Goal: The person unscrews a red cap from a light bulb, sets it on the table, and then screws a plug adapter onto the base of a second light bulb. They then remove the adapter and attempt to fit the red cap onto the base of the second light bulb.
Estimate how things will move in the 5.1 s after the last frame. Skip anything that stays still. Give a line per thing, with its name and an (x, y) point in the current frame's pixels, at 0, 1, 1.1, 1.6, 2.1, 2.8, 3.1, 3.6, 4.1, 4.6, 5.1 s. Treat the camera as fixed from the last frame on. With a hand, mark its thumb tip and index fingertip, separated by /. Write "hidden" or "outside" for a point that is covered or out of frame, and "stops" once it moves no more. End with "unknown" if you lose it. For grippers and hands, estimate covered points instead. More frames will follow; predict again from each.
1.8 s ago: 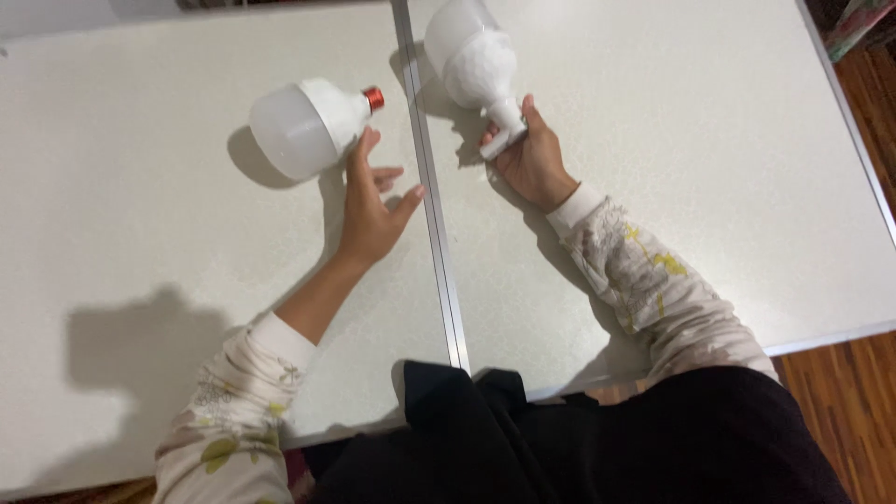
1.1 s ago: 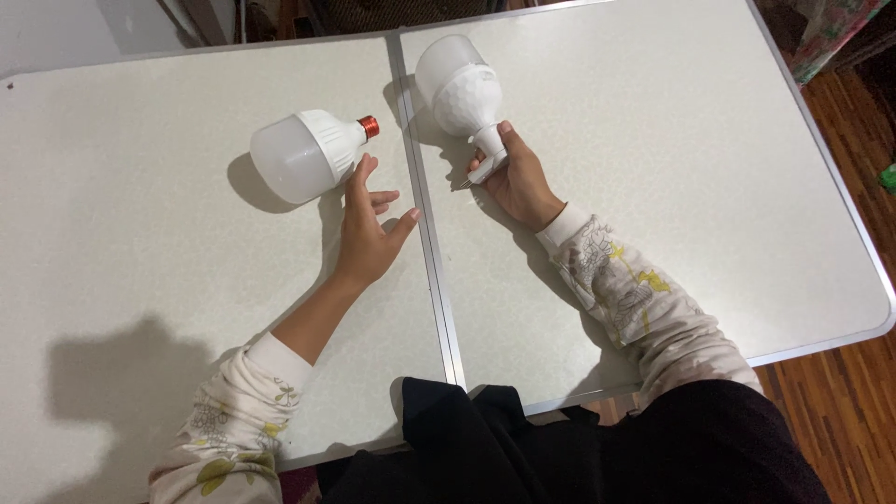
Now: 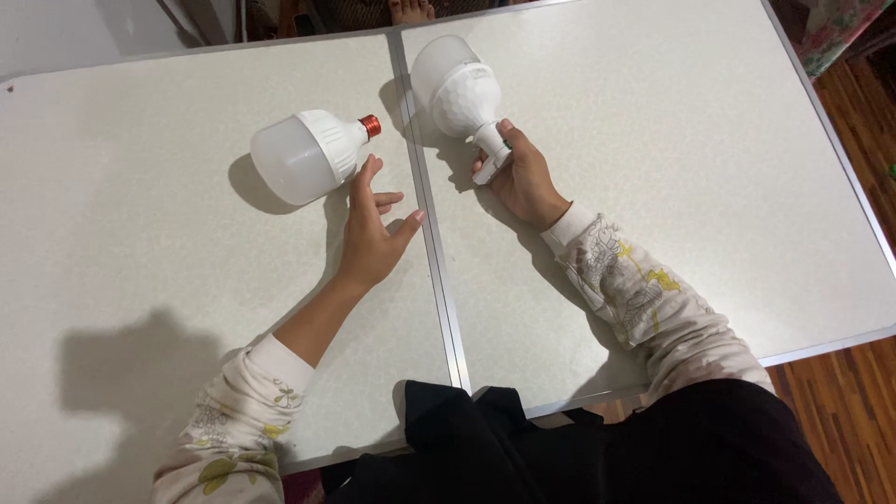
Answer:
large ribbed white light bulb: (308, 155) (305, 146) (297, 145) (281, 143) (288, 144) (294, 143) (301, 145) (323, 161) (360, 183) (360, 189) (365, 192)
faceted white bulb with plug adapter: (462, 95) (450, 95) (449, 95) (445, 98) (449, 97) (447, 102) (449, 106) (441, 107) (408, 115) (389, 127) (389, 127)
red threaded cap: (370, 126) (368, 121) (363, 119) (334, 97) (325, 89) (339, 82) (351, 89) (388, 121) (424, 166) (430, 169) (442, 183)
left hand: (422, 217)/(373, 156) (344, 173)/(277, 137) (342, 173)/(263, 135) (317, 169)/(220, 152) (324, 177)/(242, 160) (316, 179)/(235, 163) (313, 181)/(238, 162) (319, 198)/(255, 157) (327, 208)/(329, 161) (328, 209)/(335, 164) (332, 211)/(341, 164)
right hand: (504, 122)/(482, 133) (512, 134)/(482, 129) (509, 138)/(480, 131) (504, 139)/(477, 134) (506, 142)/(478, 133) (459, 166)/(476, 145) (464, 161)/(477, 146) (471, 164)/(497, 129) (454, 214)/(473, 149) (439, 193)/(448, 169) (443, 204)/(450, 173)

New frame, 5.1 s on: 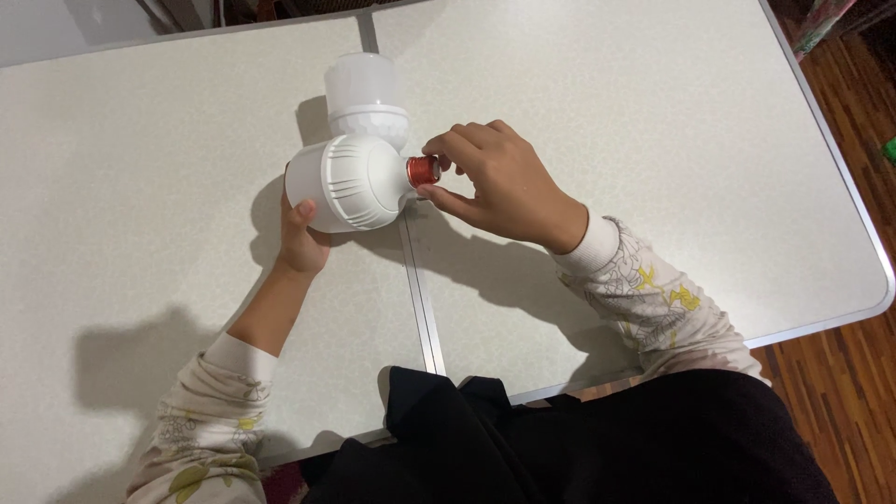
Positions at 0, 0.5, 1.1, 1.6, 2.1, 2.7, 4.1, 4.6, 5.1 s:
large ribbed white light bulb: (346, 182) (349, 191) (352, 199) (350, 197) (355, 195) stops
red threaded cap: (423, 171) (422, 183) (417, 198) (418, 195) (427, 197) (425, 202) (427, 196) (422, 212) (430, 199)
left hand: (311, 203)/(320, 153) (306, 206)/(331, 162) (299, 201)/(344, 169) (289, 191)/(338, 165) (297, 190)/(338, 164) stops
right hand: (424, 193)/(431, 160) (415, 206)/(425, 177) (414, 219)/(426, 194) (428, 208)/(407, 203) (420, 213)/(439, 191) (412, 239)/(425, 190) (426, 215)/(426, 178) (428, 213)/(411, 202) (425, 213)/(430, 190)

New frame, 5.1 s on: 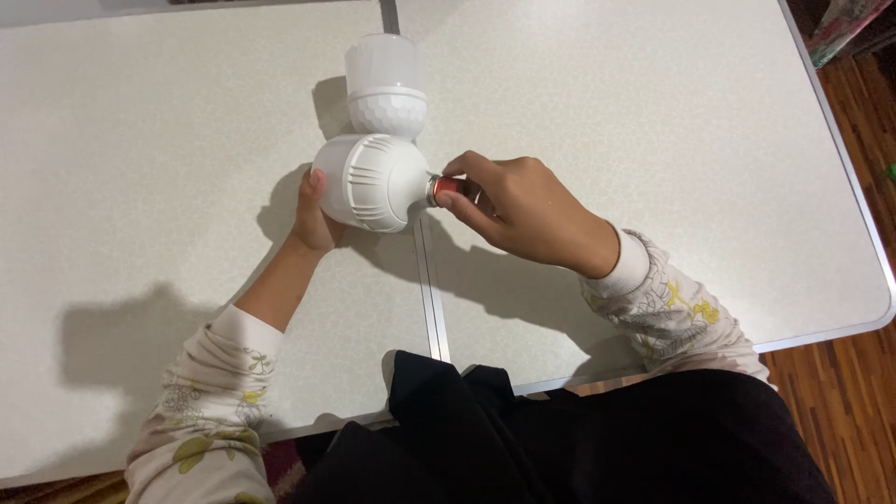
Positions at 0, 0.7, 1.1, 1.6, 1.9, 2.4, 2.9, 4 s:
large ribbed white light bulb: (371, 182) (371, 178) (373, 179) (373, 180) (370, 176) (379, 173) (378, 176) (352, 161)
red threaded cap: (448, 189) (443, 187) (451, 185) (454, 192) (452, 190) (454, 189) (458, 208) (462, 230)
left hand: (315, 172)/(357, 149) (312, 171)/(356, 148) (319, 174)/(356, 146) (317, 176)/(355, 143) (315, 172)/(354, 141) (325, 166)/(357, 128) (322, 172)/(361, 134) (286, 164)/(350, 133)
right hand: (442, 203)/(448, 180) (456, 199)/(442, 174) (440, 206)/(458, 159) (458, 207)/(453, 180) (454, 212)/(443, 183) (446, 182)/(463, 172) (440, 221)/(455, 189) (459, 246)/(420, 152)

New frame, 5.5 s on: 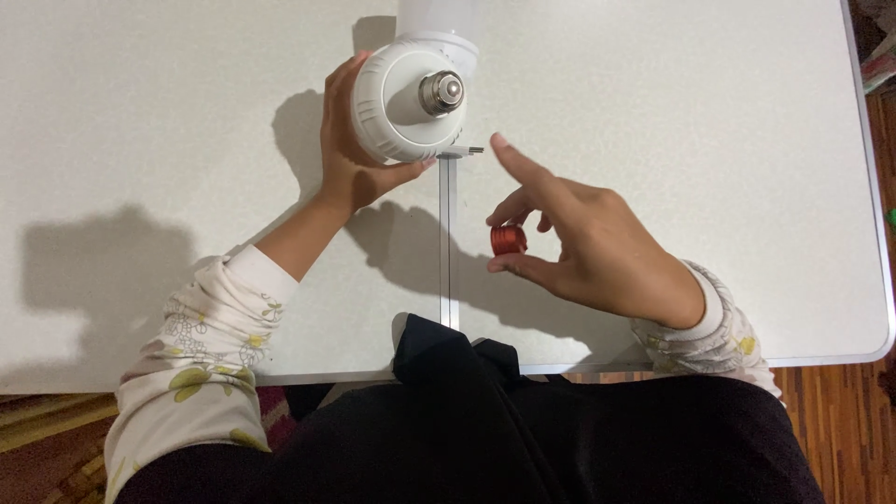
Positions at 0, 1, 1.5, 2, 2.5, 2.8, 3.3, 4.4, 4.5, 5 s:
large ribbed white light bulb: (407, 102) (398, 101) outside (203, 32) (231, 53) (234, 46) (236, 38) (245, 34) stops
red threaded cap: (508, 239) (528, 204) (530, 222) (526, 228) (525, 230) (522, 232) (519, 231) (509, 228) (508, 225) (507, 219)
left hand: (442, 179)/(379, 83) (429, 162)/(339, 68) (229, 62)/(117, 7) (214, 91)/(130, 24) (219, 87)/(167, 25) (223, 75)/(168, 12) (214, 53)/(144, 13) (211, 47)/(147, 9) stops
right hand: (494, 268)/(498, 135) (508, 220)/(500, 139) (508, 233)/(495, 178) (503, 239)/(490, 188) (499, 243)/(486, 186) (498, 243)/(487, 190) (495, 245)/(483, 192) (504, 247)/(498, 220) (504, 244)/(498, 217) (504, 236)/(503, 216)

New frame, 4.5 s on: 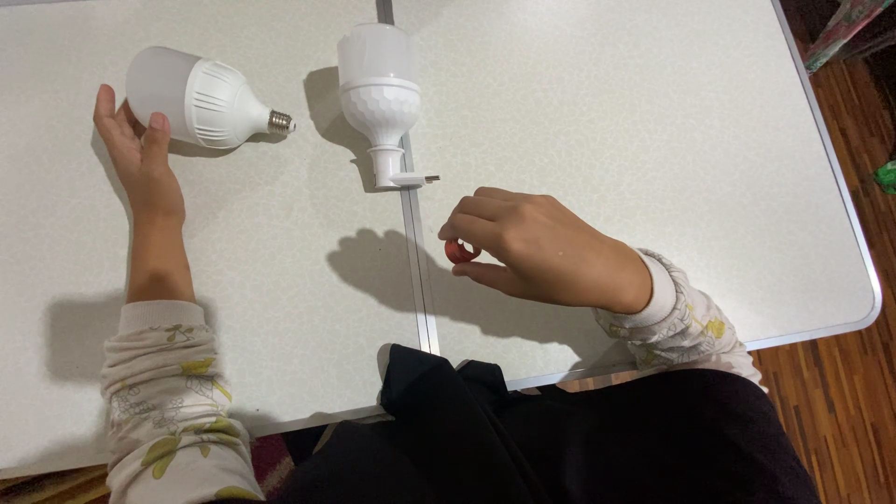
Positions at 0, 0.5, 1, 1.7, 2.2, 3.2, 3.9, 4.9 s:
right hand: (460, 268)/(451, 243) (459, 261)/(454, 242) (457, 255)/(452, 237) (475, 242)/(465, 240) (467, 245)/(461, 243) (465, 252)/(461, 249) (463, 252)/(462, 244) (457, 250)/(469, 245)

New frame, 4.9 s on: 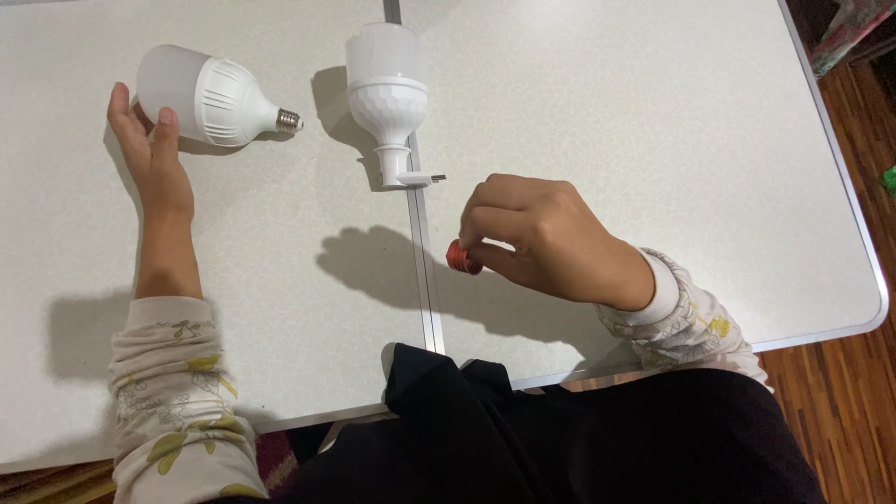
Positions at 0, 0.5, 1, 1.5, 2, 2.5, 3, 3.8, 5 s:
red threaded cap: (463, 256) (459, 255) (462, 254) (458, 252) (412, 278) (321, 232) (286, 159) (284, 198) (265, 151)
left hand: (172, 112)/(119, 87) (171, 112)/(119, 87) (171, 111)/(119, 87) (172, 111)/(121, 85) (175, 99)/(126, 64) (180, 97)/(148, 66) (183, 98)/(158, 70) (179, 90)/(146, 59) (126, 86)/(21, 78)
right hand: (463, 249)/(475, 245) (462, 250)/(472, 242) (468, 247)/(481, 241) (465, 245)/(480, 239) (425, 273)/(440, 266) (331, 231)/(321, 227) (299, 189)/(281, 144) (290, 200)/(282, 157) (308, 198)/(288, 191)

